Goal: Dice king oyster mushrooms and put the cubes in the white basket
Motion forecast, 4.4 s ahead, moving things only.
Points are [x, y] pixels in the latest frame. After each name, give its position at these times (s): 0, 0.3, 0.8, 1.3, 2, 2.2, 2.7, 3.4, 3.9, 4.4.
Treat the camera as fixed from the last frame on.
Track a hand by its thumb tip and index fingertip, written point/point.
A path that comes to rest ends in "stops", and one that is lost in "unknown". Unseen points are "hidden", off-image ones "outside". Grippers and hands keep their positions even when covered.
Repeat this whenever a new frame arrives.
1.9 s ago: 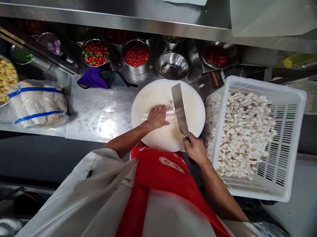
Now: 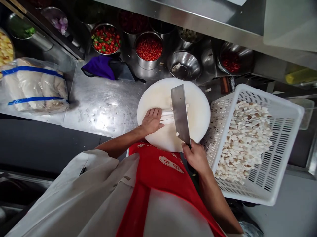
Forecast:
steel cleaver: [181, 116] [172, 113] [171, 117] [171, 119] [160, 113] [162, 110] [159, 112] [157, 114] [150, 116] [182, 113]
bunch of king oyster mushroom strips: [161, 117] [161, 117] [159, 116] [157, 117] [155, 119] [155, 119] [152, 121] [150, 122] [148, 126] hidden
left hand: [164, 125]/[162, 109] [164, 123]/[162, 110] [162, 122]/[161, 112] [159, 123]/[160, 119] [158, 122]/[158, 121] [157, 124]/[156, 122] [154, 122]/[153, 122] [150, 127]/[149, 125] [151, 130]/[152, 130] [153, 107]/[153, 107]
right hand: [183, 143]/[180, 141] [177, 135]/[173, 134] [175, 139]/[172, 138] [176, 142]/[172, 141] [167, 135]/[164, 133] [167, 132]/[165, 130] [164, 135]/[162, 133] [162, 138]/[160, 137] [158, 137]/[155, 137] [174, 145]/[175, 143]

